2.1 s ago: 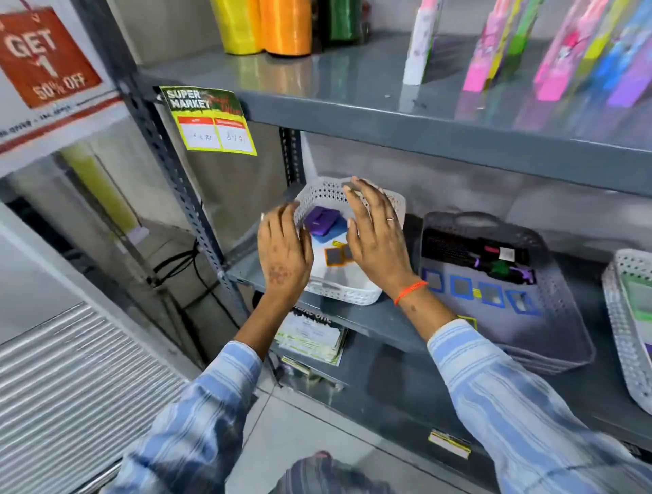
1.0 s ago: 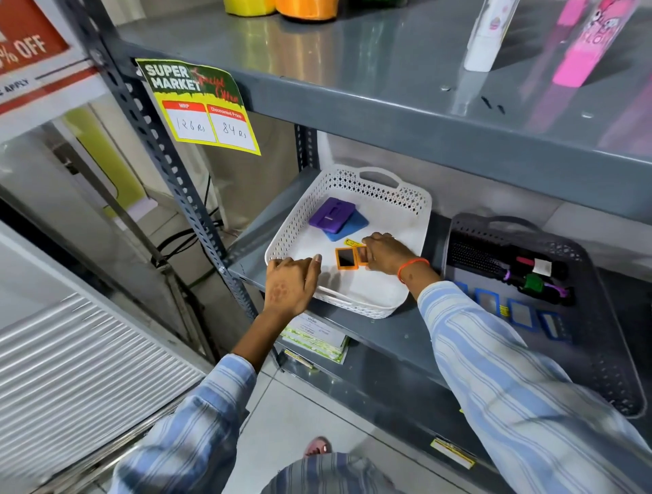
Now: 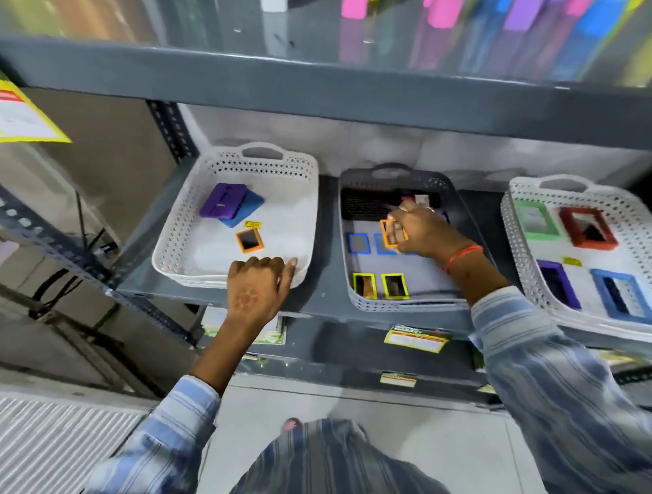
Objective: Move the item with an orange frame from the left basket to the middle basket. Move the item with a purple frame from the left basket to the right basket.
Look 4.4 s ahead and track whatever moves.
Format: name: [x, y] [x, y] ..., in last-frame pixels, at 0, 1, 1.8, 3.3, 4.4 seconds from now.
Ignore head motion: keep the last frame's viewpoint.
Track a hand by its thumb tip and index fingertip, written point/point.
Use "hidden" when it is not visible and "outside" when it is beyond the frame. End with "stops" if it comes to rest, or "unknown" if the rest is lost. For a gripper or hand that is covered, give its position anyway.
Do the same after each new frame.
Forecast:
small orange-framed mirror: [393, 233] [429, 286] [428, 280] stops
small orange-framed mirror: [250, 239] [250, 239] [244, 241] [449, 277] hidden
left hand: [290, 261]/[273, 280] [264, 254]/[253, 280] [200, 258]/[201, 280] [313, 254]/[302, 256] [226, 252]/[220, 282]
right hand: [404, 241]/[401, 229] [416, 268]/[404, 251] [254, 246]/[247, 244] [455, 266]/[448, 261] [220, 225]/[227, 198]

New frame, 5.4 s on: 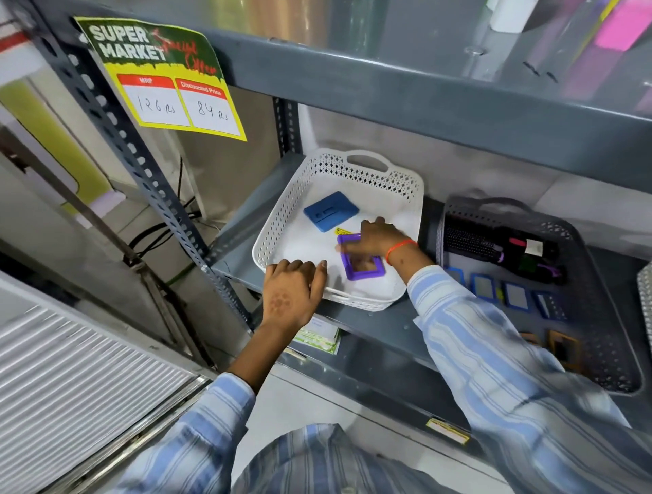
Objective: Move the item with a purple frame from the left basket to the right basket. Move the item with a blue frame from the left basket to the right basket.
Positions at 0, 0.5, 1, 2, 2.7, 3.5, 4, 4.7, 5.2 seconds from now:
purple-framed mirror: [361, 256] [415, 231] outside outside outside stops
large blue-framed mirror: [331, 211] [331, 211] [331, 211] [331, 211] [331, 211] [326, 214] [342, 231] [369, 211] [644, 287]
left hand: [321, 263]/[312, 289] [378, 266]/[372, 267] [564, 358]/[537, 345] [570, 378]/[527, 369] [395, 270]/[379, 264] [313, 258]/[301, 283] [312, 258]/[303, 280] [349, 260]/[338, 273] [605, 349]/[564, 336]
right hand: [340, 250]/[362, 234] [406, 250]/[422, 230] [641, 346]/outside outside [440, 231]/[456, 217] [319, 216]/[347, 193] [352, 246]/[339, 235] [355, 228]/[377, 214] [639, 301]/outside

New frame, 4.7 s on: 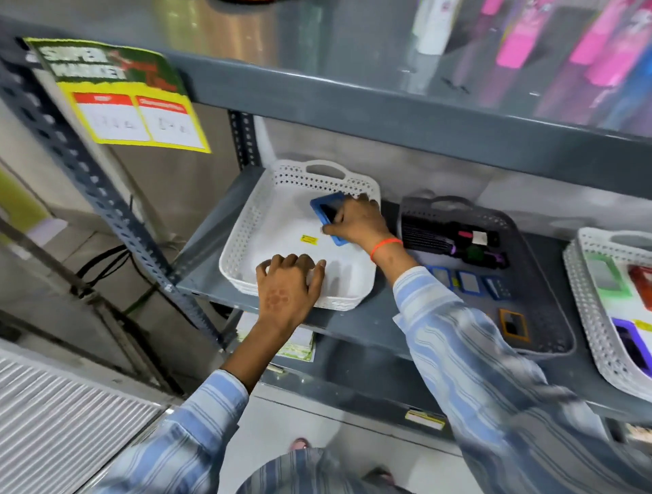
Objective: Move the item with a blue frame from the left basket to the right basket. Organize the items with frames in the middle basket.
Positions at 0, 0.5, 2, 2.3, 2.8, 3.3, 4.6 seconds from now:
large blue-framed mirror: [333, 216] [566, 261] outside stops
left hand: [318, 263]/[309, 277] [544, 317]/[512, 311] [565, 334]/[527, 330] [487, 310]/[457, 316] [441, 312]/[424, 313] [440, 313]/[425, 315] [441, 313]/[424, 319]
right hand: [321, 232]/[341, 218] [566, 273]/[595, 259] [604, 302]/[633, 292] [511, 286]/[522, 273] [524, 324]/[514, 308] [521, 327]/[512, 317] [517, 326]/[512, 318]

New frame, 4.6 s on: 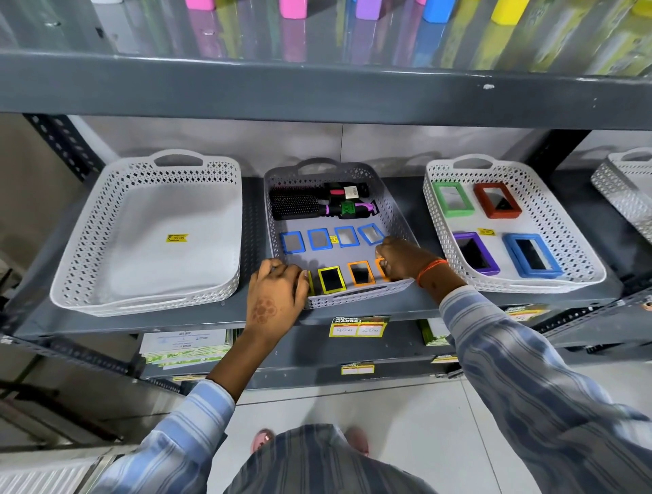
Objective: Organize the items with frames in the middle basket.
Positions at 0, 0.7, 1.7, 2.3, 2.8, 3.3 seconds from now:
left hand: [302, 273]/[297, 283] [302, 273]/[295, 285] [376, 286]/[361, 272] [368, 289]/[370, 290] [369, 291]/[364, 295] [392, 217]/[400, 203]
right hand: [386, 262]/[383, 256] [375, 237]/[370, 230] [437, 242]/[433, 217] [501, 284]/[480, 269] [509, 291]/[487, 272] [455, 191]/[437, 180]

